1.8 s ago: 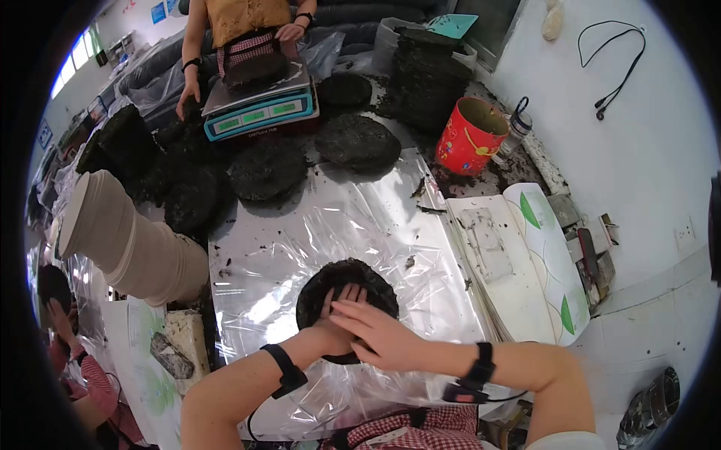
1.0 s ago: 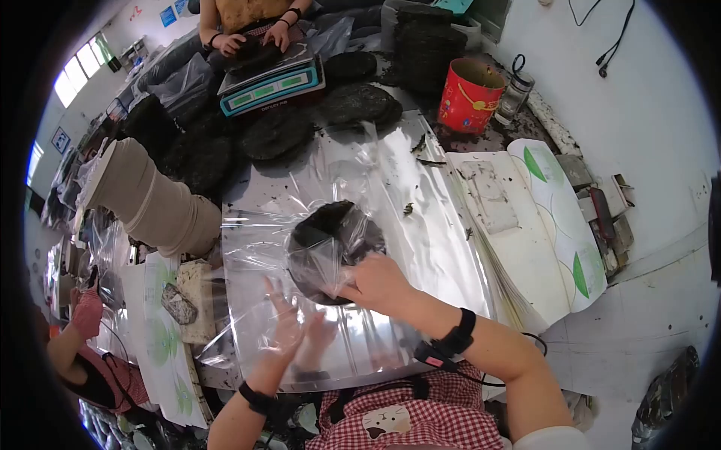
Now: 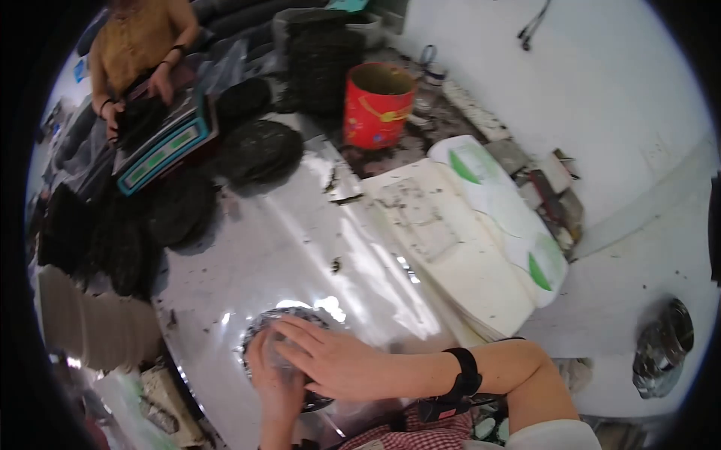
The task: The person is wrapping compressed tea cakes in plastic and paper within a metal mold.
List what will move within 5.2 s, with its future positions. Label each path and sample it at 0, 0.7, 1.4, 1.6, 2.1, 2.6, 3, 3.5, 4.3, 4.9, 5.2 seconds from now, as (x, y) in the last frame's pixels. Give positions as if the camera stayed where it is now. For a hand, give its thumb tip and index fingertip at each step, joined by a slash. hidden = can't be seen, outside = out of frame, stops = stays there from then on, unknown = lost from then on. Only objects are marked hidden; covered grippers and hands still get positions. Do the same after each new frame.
metal ring mold: (293, 360) (293, 360) (293, 360) (293, 360) (333, 415) (315, 425) (325, 419) (321, 334) (270, 320) stops
dark round tea cake: (293, 358) (308, 365) (292, 361) (283, 370) (277, 382) (245, 398) hidden hidden hidden hidden hidden
clear plastic sheet: (291, 351) (288, 339) (297, 339) (298, 344) (290, 334) (257, 320) hidden hidden hidden hidden hidden
round green and white label: hidden (550, 259) (298, 371) (291, 368) (282, 355) (254, 358) hidden hidden hidden hidden hidden
clear plastic sheet: hidden hidden hidden hidden hidden hidden (294, 346) (288, 348) (296, 330) (276, 313) (276, 313)
dark round tea cake: hidden hidden hidden hidden hidden hidden hidden hidden (198, 188) (200, 169) (181, 189)
left hand: (296, 359)/(274, 329) (297, 355)/(279, 331) (303, 358)/(309, 326) (287, 363)/(280, 335) (284, 401)/(290, 388) (263, 431)/(247, 410) (276, 448)/(273, 444) stops
right hand: (303, 360)/(292, 347) (542, 276)/(544, 271) (332, 409)/(298, 364) (282, 390)/(258, 335) (289, 403)/(263, 373) (288, 350)/(283, 324) (384, 419)/(374, 412) (368, 373)/(364, 362) (385, 441)/(357, 433) (234, 180)/(206, 171) (236, 208)/(209, 200)

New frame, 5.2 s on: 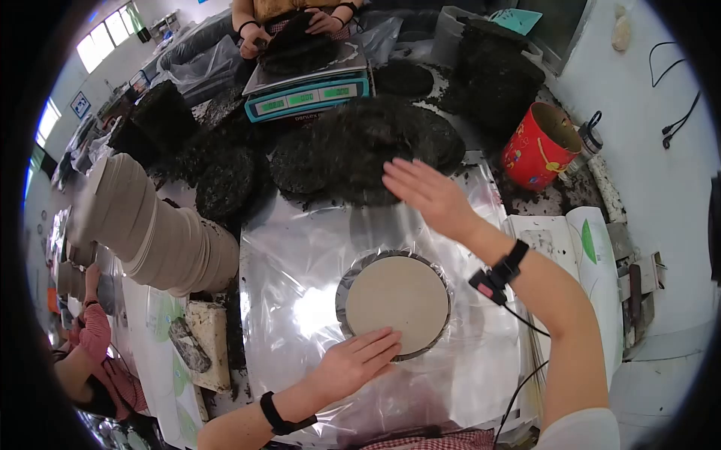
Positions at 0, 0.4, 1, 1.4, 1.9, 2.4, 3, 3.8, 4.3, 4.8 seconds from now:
clear plastic sheet: (377, 309) (377, 309) (377, 309) (377, 309) (377, 309) (377, 309) (410, 353) (371, 326) (393, 345) (390, 345)
dark round tea cake: (366, 152) (395, 315) (393, 313) (391, 328) hidden hidden hidden hidden hidden hidden
dark round tea cake: hidden (375, 134) (375, 134) (356, 106) (390, 341) (391, 333) (428, 400) (402, 380) (416, 369) (414, 362)
round green and white label: hidden hidden hidden hidden hidden hidden hidden hidden (621, 263) (604, 239)
left hand: (375, 366)/(386, 338) (413, 354)/(413, 277) (404, 351)/(403, 303) (361, 304)/(358, 279) (420, 375)/(416, 303) (397, 353)/(405, 299) (431, 448)/(453, 428) (385, 364)/(366, 330) (402, 370)/(401, 331) (407, 374)/(402, 325)
right hand: (413, 198)/(389, 178) (438, 360)/(407, 340) (390, 293)/(355, 269) (394, 154)/(375, 122) (429, 363)/(390, 341) (386, 368)/(362, 324) (437, 442)/(444, 404) (397, 364)/(391, 337) (415, 382)/(413, 363) (583, 245)/(587, 234)

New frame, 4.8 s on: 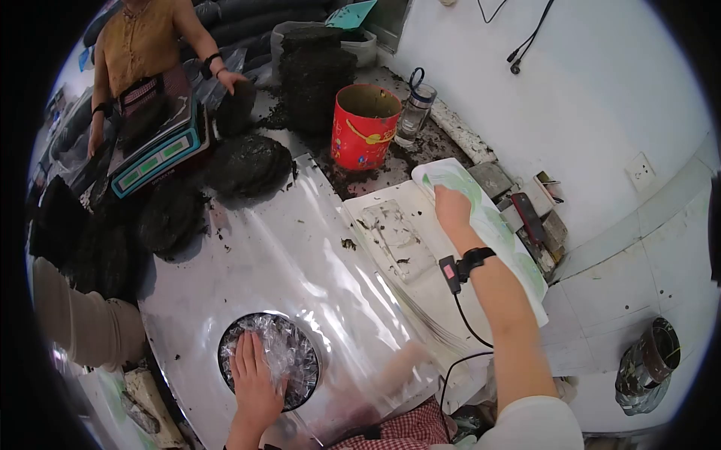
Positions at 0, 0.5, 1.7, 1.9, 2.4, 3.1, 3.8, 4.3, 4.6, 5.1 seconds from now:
metal ring mold: (269, 362) (269, 362) (292, 423) (260, 426) (276, 361) outside (217, 328) stops
clear plastic sheet: (273, 357) (262, 324) (180, 414) hidden hidden hidden hidden hidden hidden hidden
dark round tea cake: (269, 362) (257, 371) (180, 433) hidden hidden hidden hidden hidden hidden hidden
round green and white label: (451, 184) (243, 400) outside hidden hidden hidden hidden hidden hidden hidden
clear plastic sheet: hidden hidden hidden (248, 378) (229, 369) (260, 390) (235, 324) stops
dark round tea cake: hidden hidden hidden hidden hidden hidden (163, 205) (175, 173) (164, 243) (244, 319)
left hand: (286, 376)/(254, 333) (289, 383)/(272, 347) (217, 420)/(210, 404) (240, 442)/(234, 435) (243, 445)/(242, 437) (198, 401)/(200, 384) (190, 430)/(159, 394) unknown
right hand: (434, 199)/(435, 186) (286, 418)/(253, 372) (216, 400)/(218, 364) outside/(260, 425) (327, 393)/(323, 381) outside (304, 419)/(280, 397) (203, 174)/(192, 157) (237, 261)/(195, 240) (251, 343)/(220, 298)

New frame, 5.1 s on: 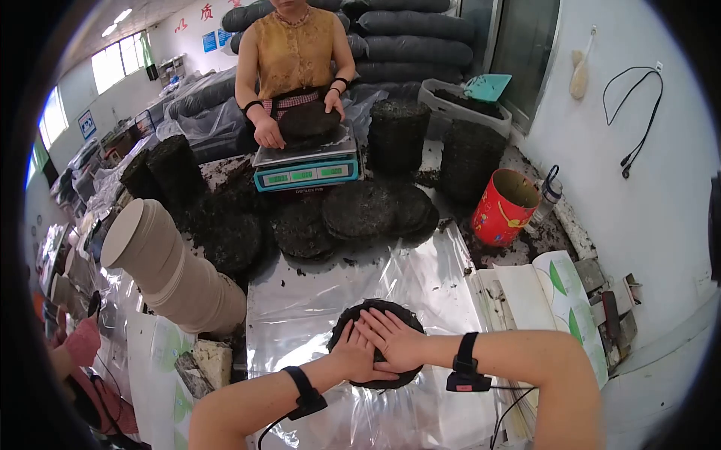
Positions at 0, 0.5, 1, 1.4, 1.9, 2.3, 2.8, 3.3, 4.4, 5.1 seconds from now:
clear plastic sheet: (366, 337) (366, 337) (366, 337) (366, 337) (366, 337) (366, 337) (385, 369) (379, 382) (393, 372) (393, 387)
dark round tea cake: (376, 343) (377, 360) (374, 363) hidden hidden hidden hidden hidden hidden hidden
dark round tea cake: (360, 208) (360, 208) (347, 198) (370, 366) (376, 361) (377, 364) (383, 367) (420, 418) stops
left hand: (394, 378)/(372, 324) (385, 356)/(391, 330) (348, 305)/(350, 292) (392, 394)/(382, 335) (390, 393)/(391, 358) (394, 394)/(386, 344) (397, 391)/(389, 338) outside/(389, 435) (360, 390)/(337, 355) (402, 426)/(355, 393)
right hand: (373, 364)/(360, 319) (387, 332)/(377, 310) (367, 230)/(349, 212) (419, 394)/(385, 378) (374, 385)/(354, 348) (396, 317)/(398, 295) (432, 426)/(440, 412) (393, 411)/(398, 386) (391, 415)/(387, 396) (366, 424)/(356, 405)

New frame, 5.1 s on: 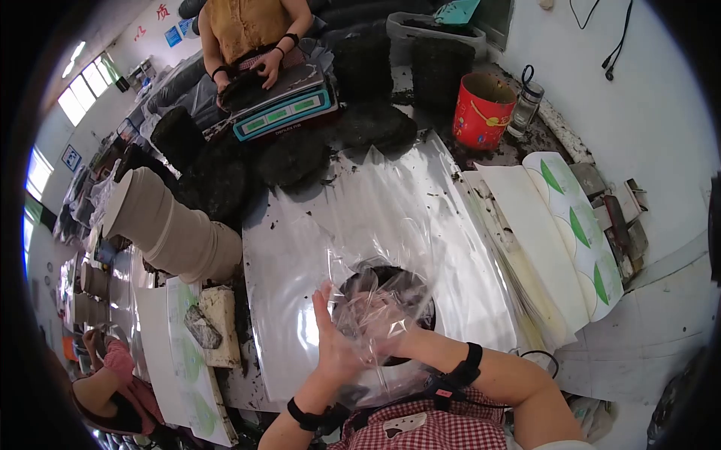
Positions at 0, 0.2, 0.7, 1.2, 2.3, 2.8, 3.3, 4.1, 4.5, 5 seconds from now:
metal ring mold: (384, 315) (384, 315) (384, 315) (384, 315) (384, 315) (384, 315) (384, 315) (377, 311) (400, 353) (341, 390)
clear plastic sheet: (377, 292) (379, 286) (385, 282) (379, 325) (373, 309) (370, 312) (379, 310) (385, 303) (382, 294) (402, 242)
dark round tea cake: (384, 313) (384, 313) (393, 289) (370, 249) (414, 302) (428, 296) (398, 296) (335, 317) (361, 326) (394, 274)
round green and white label: hidden hidden hidden hidden (592, 224) (585, 224) (574, 202) (355, 320) (369, 311) (395, 259)
left hand: (388, 332)/(323, 287) (384, 327)/(366, 296) (380, 316)/(389, 287) (393, 320)/(370, 277) (406, 328)/(397, 284) (400, 324)/(396, 286) (398, 319)/(385, 286) (338, 290)/(337, 276) (367, 344)/(387, 329) (301, 374)/(297, 353)
right hand: (356, 339)/(342, 316) (387, 360)/(382, 336) (409, 289)/(455, 234) (383, 310)/(371, 299) (403, 324)/(406, 324) (567, 240)/(575, 229) (576, 212)/(573, 203) (351, 342)/(335, 309) (364, 338)/(355, 310) (424, 258)/(430, 238)

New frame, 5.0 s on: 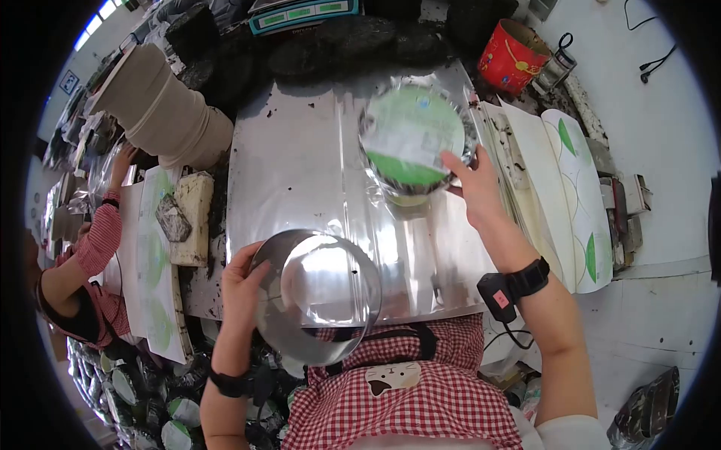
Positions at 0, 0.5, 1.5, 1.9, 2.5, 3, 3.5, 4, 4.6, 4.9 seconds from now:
metal ring mold: (315, 297) (382, 257) (328, 268) (363, 135) (363, 135) (363, 135) (363, 135) (363, 135) (363, 135) hidden
clear plastic sheet: (355, 208) (354, 202) (350, 209) (361, 178) stops
dark round tea cake: hidden hidden hidden (354, 26) (351, 24) (365, 103) (366, 139) (367, 157) (360, 156) hidden
dark round tea cake: hidden hidden hidden hidden hidden (357, 38) (357, 38) (357, 38) (343, 17) (363, 159)
left hand: (272, 269)/(273, 243) (292, 298)/(291, 289) (233, 163)/(226, 158) (288, 293)/(292, 282) (96, 101)/(102, 81) (350, 156)/(312, 102) (390, 187)/(370, 146) (375, 215)/(373, 180) (331, 139)/(315, 104) (302, 136)/(313, 116)
right hand: (443, 149)/(450, 137) (436, 297)/(437, 280) (375, 328)/(385, 312) (406, 316)/(398, 273) (373, 30)/(363, 17) (412, 170)/(390, 142) (366, 174)/(335, 130) (370, 186)/(342, 145) (358, 20)/outside (386, 124)/(401, 102)

